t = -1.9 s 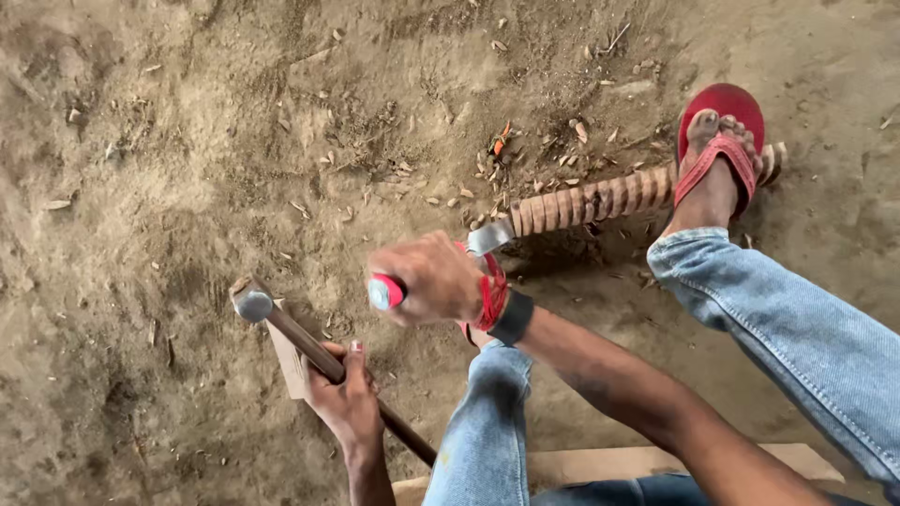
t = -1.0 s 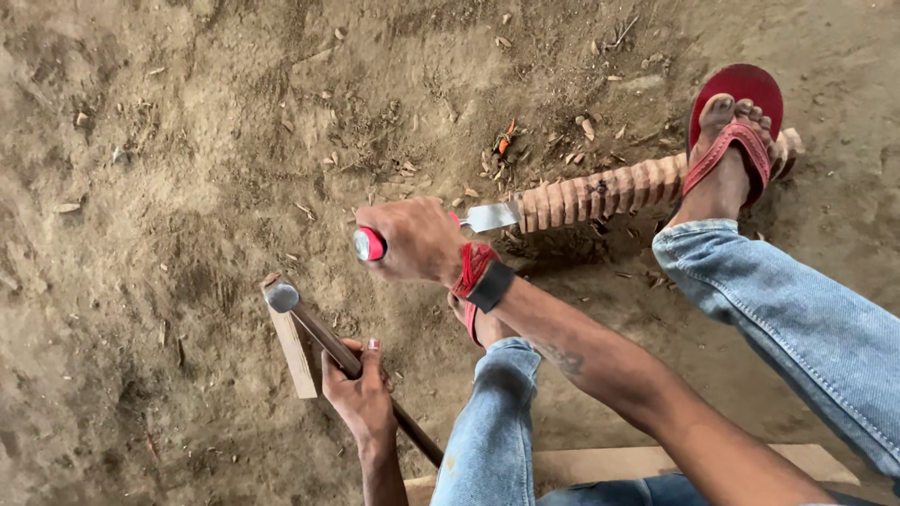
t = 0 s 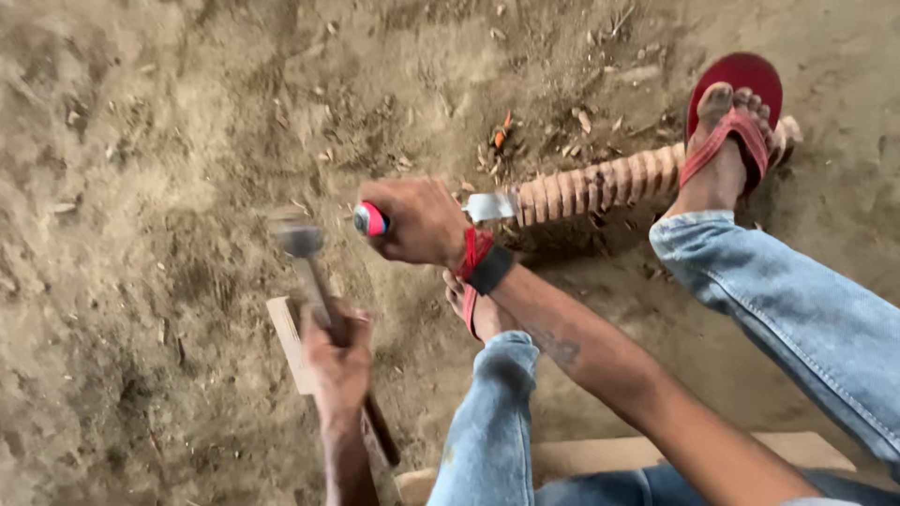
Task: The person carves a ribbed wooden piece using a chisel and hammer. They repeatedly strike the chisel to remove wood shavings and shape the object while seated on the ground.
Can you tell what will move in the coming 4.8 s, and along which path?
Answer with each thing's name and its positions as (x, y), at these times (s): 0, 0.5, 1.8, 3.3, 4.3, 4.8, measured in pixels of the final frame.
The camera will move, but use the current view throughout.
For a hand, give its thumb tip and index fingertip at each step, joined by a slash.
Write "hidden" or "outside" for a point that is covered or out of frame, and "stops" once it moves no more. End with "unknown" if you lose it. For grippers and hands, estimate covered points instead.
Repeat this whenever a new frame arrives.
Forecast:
hammer with wooden handle: (332, 316) (264, 325) (301, 340) (317, 285) (307, 241) (327, 271)
chisel with pink and blue handle: (433, 214) (445, 214) (416, 201) (422, 197) (428, 181) (489, 116)
left hand: (358, 312)/(344, 305) (324, 319)/(320, 321) (334, 325)/(321, 334) (334, 283)/(325, 279) (313, 254)/(301, 249) (353, 268)/(339, 265)
right hand: (370, 227)/(367, 210) (381, 232)/(388, 218) (335, 212)/(340, 202) (347, 200)/(354, 191) (355, 170)/(364, 162) (418, 105)/(438, 95)

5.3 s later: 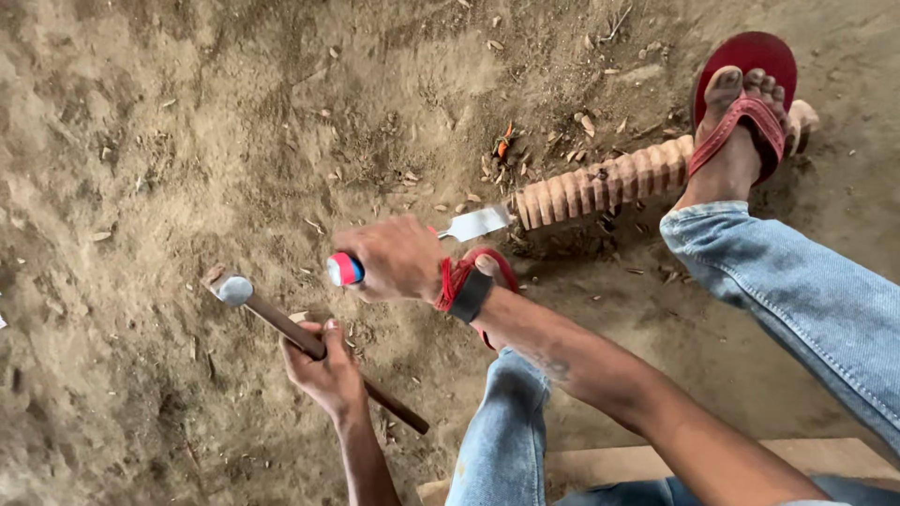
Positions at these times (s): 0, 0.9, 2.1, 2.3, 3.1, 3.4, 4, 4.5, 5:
hammer with wooden handle: (302, 340) (320, 341) (313, 345) (366, 315) (320, 332) (330, 331) (304, 326) (338, 309) (343, 340)
chisel with pink and blue handle: (419, 243) (433, 234) (452, 229) (461, 220) (435, 233) (435, 230) (434, 222) (444, 213) (425, 264)
left hand: (331, 322)/(319, 325) (356, 325)/(346, 329) (355, 337)/(344, 340) (383, 322)/(366, 328) (353, 324)/(335, 325) (364, 322)/(345, 325) (343, 317)/(329, 312) (371, 310)/(364, 317) (376, 327)/(354, 329)
right hand: (354, 268)/(353, 259) (371, 251)/(370, 242) (394, 258)/(402, 244) (400, 238)/(414, 222) (372, 250)/(379, 239) (373, 253)/(381, 241) (369, 240)/(379, 227) (384, 233)/(393, 215) (366, 280)/(378, 275)

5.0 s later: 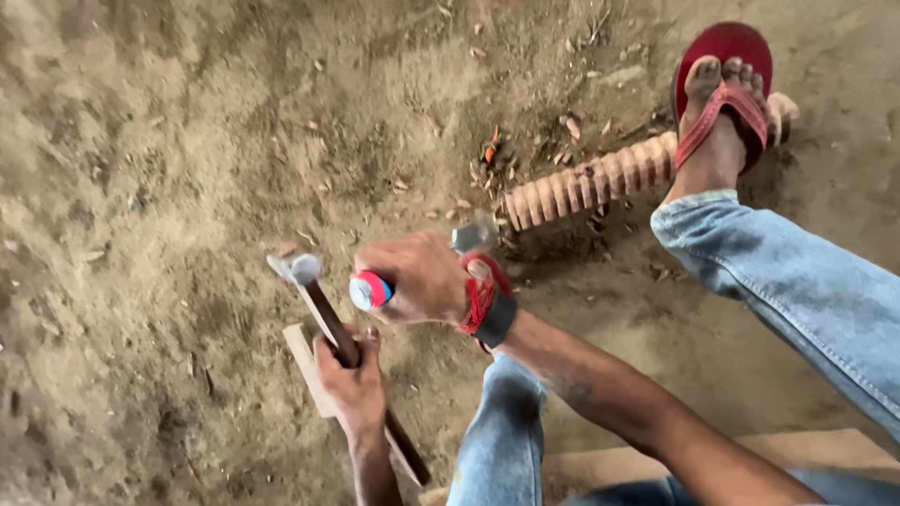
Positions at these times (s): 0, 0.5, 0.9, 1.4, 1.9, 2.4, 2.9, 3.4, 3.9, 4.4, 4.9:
hammer with wooden handle: (343, 346) (361, 348) (320, 349) (279, 349) (328, 326) (346, 315) (324, 318) (337, 324) (341, 347) (353, 348) (355, 349)
chisel with pink and blue handle: (422, 264) (431, 246) (423, 229) (423, 232) (421, 225) (435, 220) (434, 213) (448, 235) (430, 256) stops
left hand: (376, 331)/(353, 334) (388, 332)/(368, 334) (350, 335)/(337, 329) (324, 332)/(318, 335) (347, 322)/(334, 321) (364, 318)/(344, 318) (356, 318)/(339, 318) (366, 320)/(342, 314) (366, 334)/(345, 334) (377, 335)/(356, 331) (378, 336)/(354, 325)
right hand: (363, 283)/(374, 277) (373, 270)/(377, 261) (361, 249)/(363, 242) (362, 253)/(360, 244) (362, 239)/(363, 232) (370, 237)/(374, 225) (374, 223)/(384, 215) (362, 240)/(382, 240) (364, 287)/(369, 275) (373, 286)/(380, 276) (372, 291)/(379, 286)

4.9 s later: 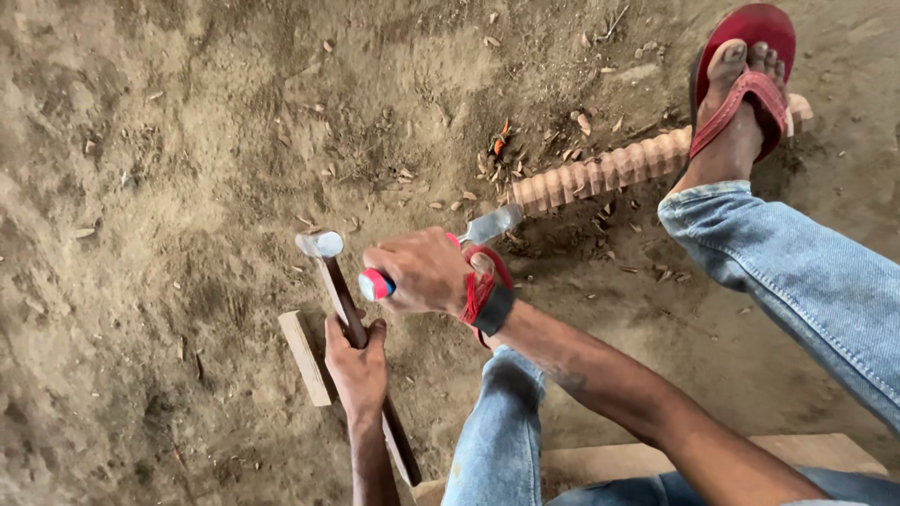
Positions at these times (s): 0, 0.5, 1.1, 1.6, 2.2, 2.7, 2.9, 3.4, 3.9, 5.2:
hammer with wooden handle: (356, 335) (356, 336) (361, 337) (346, 351) (320, 375) (378, 364) (323, 370) (325, 372) (389, 352) (354, 362)
chisel with pink and blue handle: (440, 249) (445, 260) (445, 256) (442, 253) (440, 248) (443, 247) (442, 248) (446, 244) (470, 244) (461, 239)
left hand: (379, 323)/(356, 311) (380, 324)/(360, 319) (385, 325)/(364, 319) (373, 336)/(353, 341) (364, 359)/(355, 366) (387, 358)/(378, 354) (366, 356)/(356, 359) (366, 359)/(355, 361) (404, 360)/(387, 363) (383, 353)/(368, 357)
right hand: (377, 276)/(384, 271) (388, 295)/(391, 282) (381, 277)/(389, 275) (382, 290)/(383, 274) (381, 278)/(379, 266) (380, 278)/(380, 265) (382, 275)/(385, 267) (392, 274)/(392, 265) (413, 279)/(427, 265) (408, 271)/(416, 257)

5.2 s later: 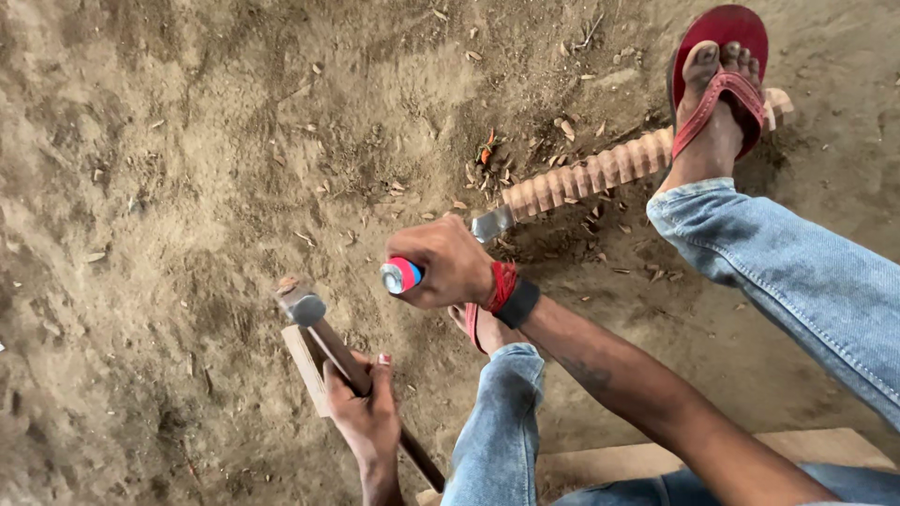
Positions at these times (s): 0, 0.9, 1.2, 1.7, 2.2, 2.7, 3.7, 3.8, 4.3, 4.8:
hammer with wooden handle: (352, 372) (372, 336) (416, 368) (421, 303) (411, 304) (435, 357) (424, 335) stops
chisel with pink and blue handle: (447, 249) (451, 280) (452, 294) (469, 259) (423, 266) (387, 300) (451, 294) (466, 296) (493, 308) (499, 303)
ribbed wooden piece: (643, 156) (643, 156) (643, 156) (643, 156) (643, 156) (633, 179) (572, 215) stops
left hand: (380, 363)/(365, 367) (394, 330)/(377, 328) (423, 331)/(404, 320) (434, 305)/(401, 293) (415, 246)/(435, 226) (410, 302)/(394, 277) (476, 343)/(437, 305) (484, 346)/(454, 306) (497, 351)/(485, 317) (504, 348)/(494, 316)
right hand: (397, 282)/(404, 268) (399, 321)/(417, 311) (398, 341)/(416, 326) (416, 297)/(441, 287) (438, 354)/(415, 364) (603, 202)/(598, 149) (549, 236)/(542, 185) (550, 239)/(542, 188) (558, 242)/(543, 201) (549, 243)/(540, 194)

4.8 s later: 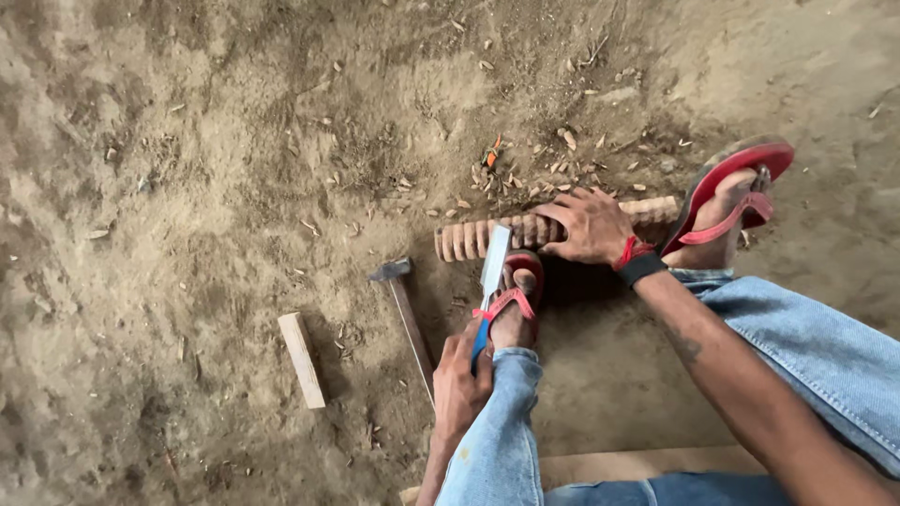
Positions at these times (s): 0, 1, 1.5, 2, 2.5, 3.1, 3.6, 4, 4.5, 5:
hammer with wooden handle: (412, 335) (412, 335) (412, 335) (412, 335) (417, 359) (401, 355) (403, 330) (348, 357) (374, 355) (373, 365)
chisel with pink and blue handle: (485, 305) (487, 296) (478, 305) (462, 283) (467, 256) (478, 244) (489, 239) (461, 274) (487, 259) (495, 249)
left hand: (487, 348)/(479, 318) (487, 343)/(475, 308) (453, 358)/(462, 316) (418, 336)/(427, 310) (424, 329)/(389, 311) (409, 325)/(391, 315) (415, 321)/(399, 301) (363, 330)/(330, 317) (392, 330)/(366, 316) (389, 337)/(362, 323)
right hand: (537, 251)/(531, 205) (567, 237)/(565, 193) (493, 342)/(459, 321) (420, 361)/(396, 353) (406, 279)/(414, 260) (420, 260)/(433, 244) (431, 258)/(442, 236) (396, 295)/(408, 286) (428, 274)/(445, 269) (436, 268)/(444, 253)

